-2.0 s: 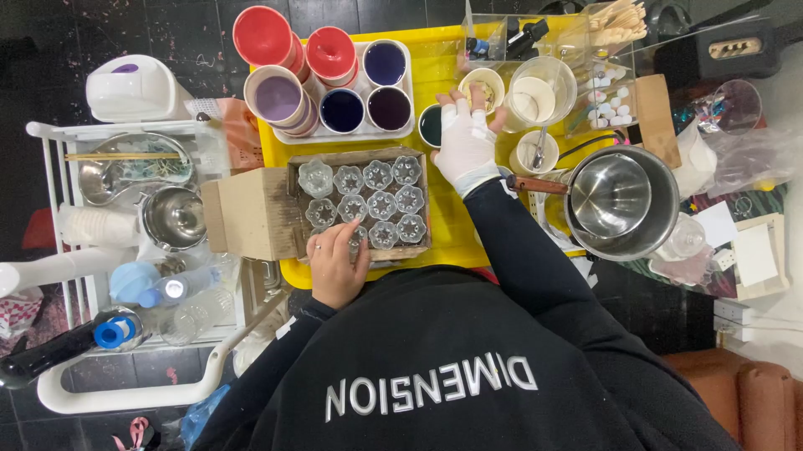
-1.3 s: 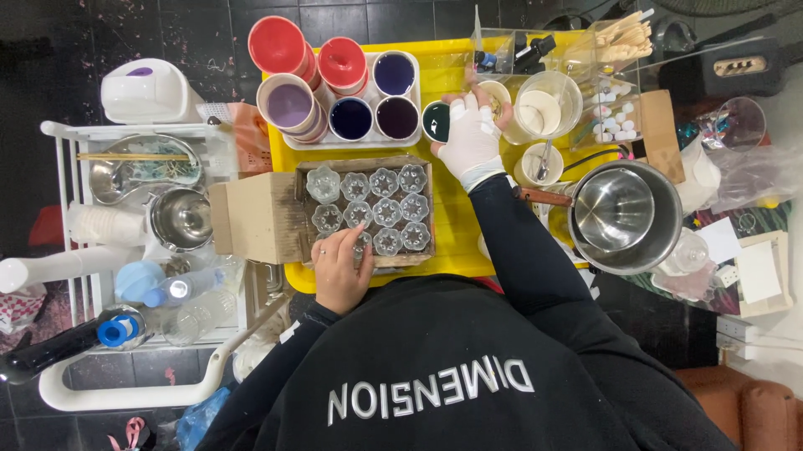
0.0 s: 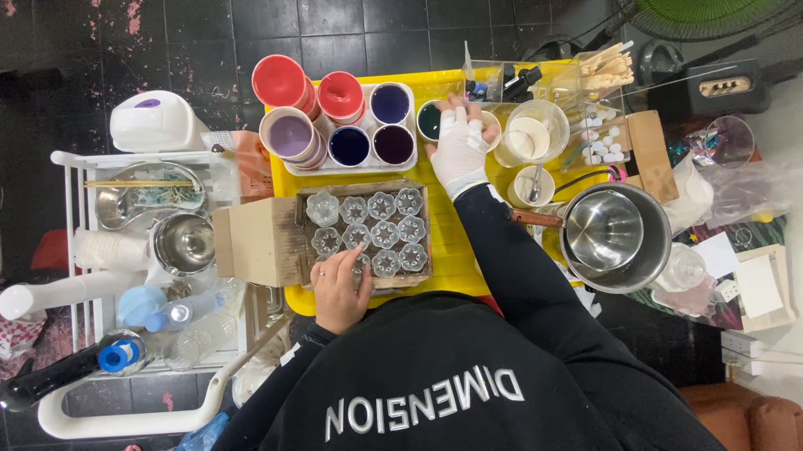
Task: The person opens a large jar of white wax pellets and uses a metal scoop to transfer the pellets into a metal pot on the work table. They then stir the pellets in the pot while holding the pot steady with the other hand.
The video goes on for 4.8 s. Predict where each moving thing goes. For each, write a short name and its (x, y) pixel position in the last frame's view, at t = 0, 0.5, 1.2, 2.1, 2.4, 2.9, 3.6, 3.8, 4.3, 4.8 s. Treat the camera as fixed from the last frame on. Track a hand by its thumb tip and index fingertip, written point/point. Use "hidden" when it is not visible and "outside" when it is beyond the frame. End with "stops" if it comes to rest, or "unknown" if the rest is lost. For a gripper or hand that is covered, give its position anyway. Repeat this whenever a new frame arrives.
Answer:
paper cup of dark green wax: (434, 121) (436, 119) (434, 108) (452, 93) stops
paper cup of bright blue wax: hidden (496, 214) (496, 214) (496, 214) (496, 214) (491, 206) (444, 132) stops
left hand: (367, 268)/(356, 246) (367, 268)/(357, 246) (367, 271)/(358, 250) (410, 262)/(408, 240) (480, 239)/(497, 199) (483, 221)/(494, 181) (447, 149)/(444, 122) (447, 142)/(447, 123) (491, 219)/(477, 216) (573, 295)/(570, 294)
right hand: (429, 148)/(439, 104) (436, 175)/(451, 147) (430, 150)/(444, 120) (455, 268)/(448, 243) (507, 300)/(498, 279) (517, 299)/(512, 284) (517, 298)/(513, 284) (522, 298)/(515, 285) (543, 308)/(539, 308) (619, 284)/(619, 283)

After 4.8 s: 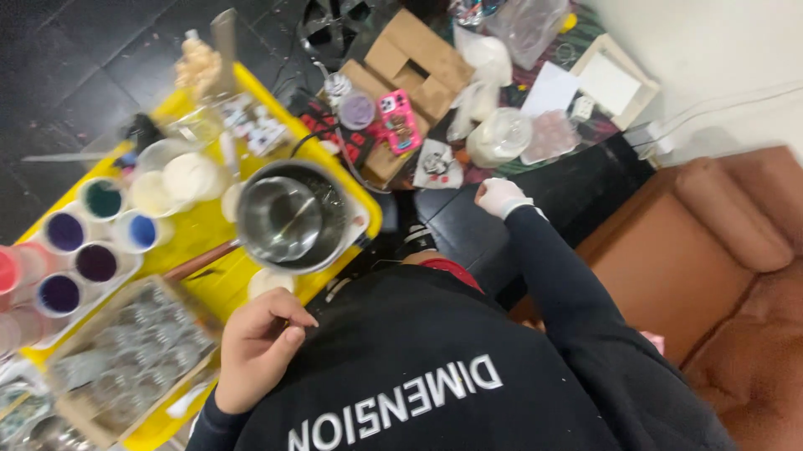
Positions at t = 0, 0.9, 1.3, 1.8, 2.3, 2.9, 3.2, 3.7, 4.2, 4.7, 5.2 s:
large glass jar of white wax pellets: (497, 140) (489, 137) (490, 136) (502, 119) (509, 140) (473, 211) (425, 260) (317, 342) outside outside outside
round glass lid with knob: (506, 133) (505, 129) (506, 129) (522, 117) (560, 110) (538, 163) (483, 224) (338, 338) outside outside outside
left hand: (303, 325)/(305, 323) (409, 213)/(414, 212) (416, 209)/(418, 208) (453, 187)/(451, 190) (463, 140)/(490, 135) (384, 205)/(436, 200) (352, 247)/(407, 244) (279, 305)/(331, 291) (114, 390)/(196, 354) (179, 372)/(198, 356) (214, 357)/(232, 334)
right hand: (478, 201)/(480, 199) (485, 162)/(488, 120) (485, 162)/(488, 124) (510, 165)/(497, 120) (553, 174)/(512, 126) (532, 205)/(513, 144) (497, 225)/(487, 182) (376, 331)/(379, 276) outside/(147, 418) outside outside

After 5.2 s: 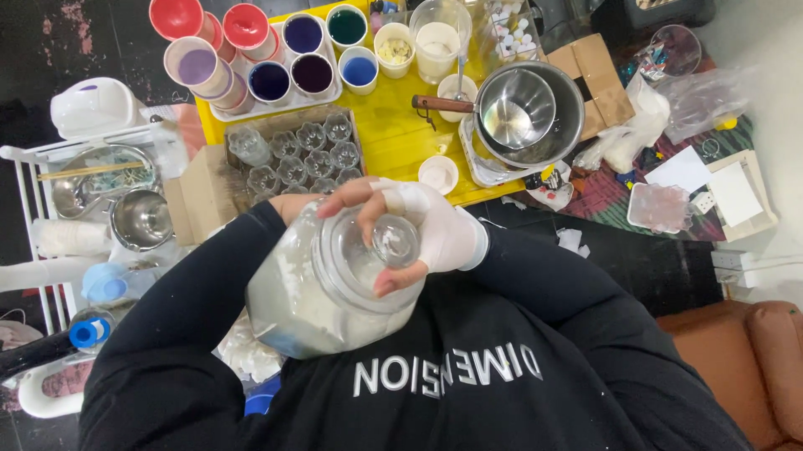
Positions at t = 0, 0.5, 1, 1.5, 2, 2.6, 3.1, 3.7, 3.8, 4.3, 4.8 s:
large glass jar of white wax pellets: (326, 286) (332, 278) (302, 286) (294, 289) (316, 281) (322, 263) (330, 256) (367, 240) (375, 242) (392, 246) (389, 234)
round glass lid with knob: (374, 251) (418, 190) (411, 196) (395, 145) (390, 133) (396, 127) (407, 108) stops
left hand: (328, 235)/(348, 225) (336, 221)/(356, 215) (301, 210)/(321, 206) (288, 208)/(310, 204) (312, 222)/(334, 215) (320, 193)/(342, 194) (326, 186)/(344, 183) (371, 181)/(387, 172) (373, 182)/(387, 172) (384, 194)/(399, 179) (404, 185)/(423, 167)
right hand: (385, 290)/(377, 242) (452, 193)/(400, 173) (453, 150)/(392, 172) (419, 132)/(397, 131) (422, 116)/(402, 117) (398, 119)/(429, 116) (414, 194)/(396, 163) (423, 213)/(410, 215) (436, 222)/(418, 225) (454, 227)/(450, 214) (442, 215)/(434, 210)

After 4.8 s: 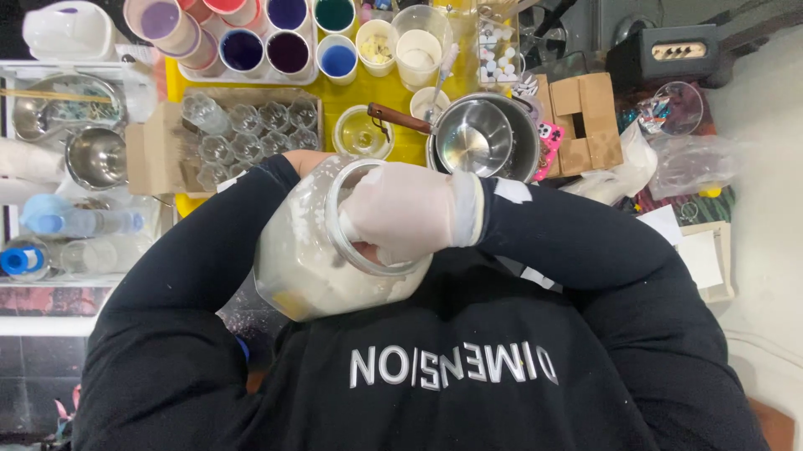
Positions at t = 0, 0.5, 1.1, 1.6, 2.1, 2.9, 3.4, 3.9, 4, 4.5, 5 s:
large glass jar of white wax pellets: (336, 241) (338, 234) (340, 231) (345, 229) (347, 224) (351, 227) (347, 228) (340, 232) (339, 232) (342, 231) (346, 229)
metal scoop spoon: hidden hidden hidden (387, 218) (401, 197) (413, 189) (493, 144) (469, 169) (468, 165) (469, 164) (499, 142)
left hand: (362, 196)/(388, 182) (362, 185)/(384, 179) (359, 187)/(381, 182) (363, 186)/(380, 185) (377, 197)/(397, 193) (375, 207)/(402, 199) (362, 190)/(386, 182) (343, 192)/(362, 182) (342, 195)/(362, 184) (357, 192)/(383, 183) (367, 184)/(387, 185)
right hand: (367, 248)/(362, 240) (369, 228)/(360, 212) (372, 232)/(373, 223) (382, 199)/(378, 209) (420, 168)/(409, 182) (440, 153)/(428, 170) (551, 110)/(533, 124) (484, 185)/(474, 179) (482, 192)/(473, 186) (493, 200)/(478, 192) (542, 161)/(533, 162)

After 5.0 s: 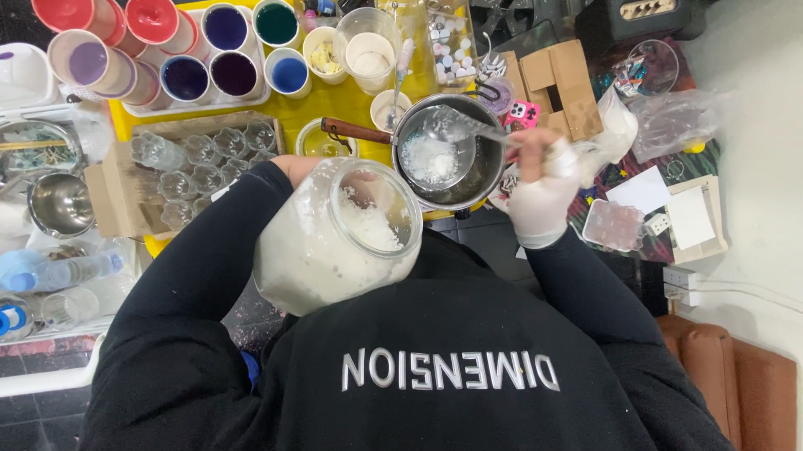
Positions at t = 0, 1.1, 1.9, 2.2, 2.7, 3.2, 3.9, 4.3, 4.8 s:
metal scoop spoon: (474, 129) (375, 225) (406, 187) (444, 155) (450, 160) (451, 158) hidden hidden (373, 220)
left hand: (350, 188)/(371, 185) (354, 196)/(371, 191) (355, 198)/(385, 181) (354, 198)/(376, 192) (330, 203)/(359, 180) (339, 198)/(365, 181) (350, 201)/(374, 190) stops
right hand: (521, 142)/(513, 144) (369, 212)/(369, 226) (427, 152)/(417, 170) (490, 111)/(476, 129) (486, 159)/(472, 157) (481, 197)/(467, 189) (390, 223)/(368, 219) (360, 234)/(365, 233) (378, 189)/(374, 209)

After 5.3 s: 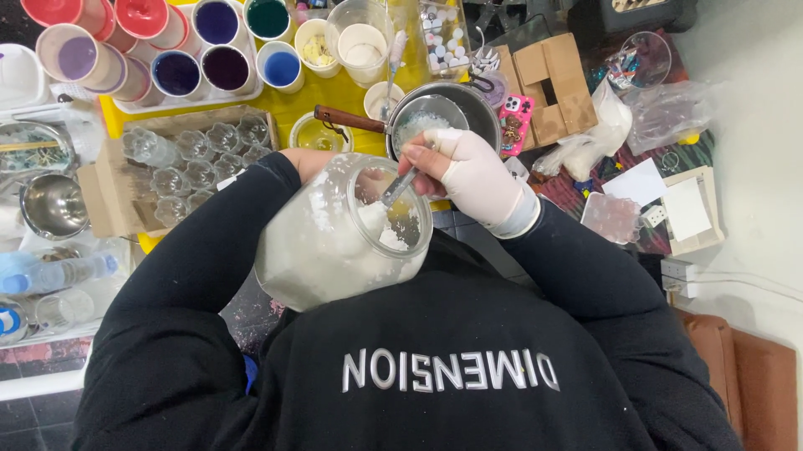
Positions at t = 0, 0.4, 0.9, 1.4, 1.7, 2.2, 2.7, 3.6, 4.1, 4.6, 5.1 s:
metal scoop spoon: (391, 194) (413, 176) (459, 140) (455, 147) (475, 125) (380, 219) (377, 230) (390, 219) (382, 209) (396, 212) (396, 212)
left hand: (362, 200)/(383, 192) (353, 198)/(372, 191) (344, 191)/(360, 184) (344, 191)/(362, 185) (342, 195)/(363, 186) (346, 192)/(364, 185) (346, 195)/(367, 184) (349, 201)/(370, 191) (347, 196)/(367, 187) stops
right hand: (412, 149)/(404, 174) (442, 130)/(431, 150) (501, 119)/(490, 125) (480, 183)/(468, 174) (511, 150)/(508, 156) (387, 227)/(395, 216) (364, 185)/(367, 191) (424, 180)/(428, 196) (415, 135)/(415, 163) (381, 150)/(397, 181) (373, 142)/(391, 172)

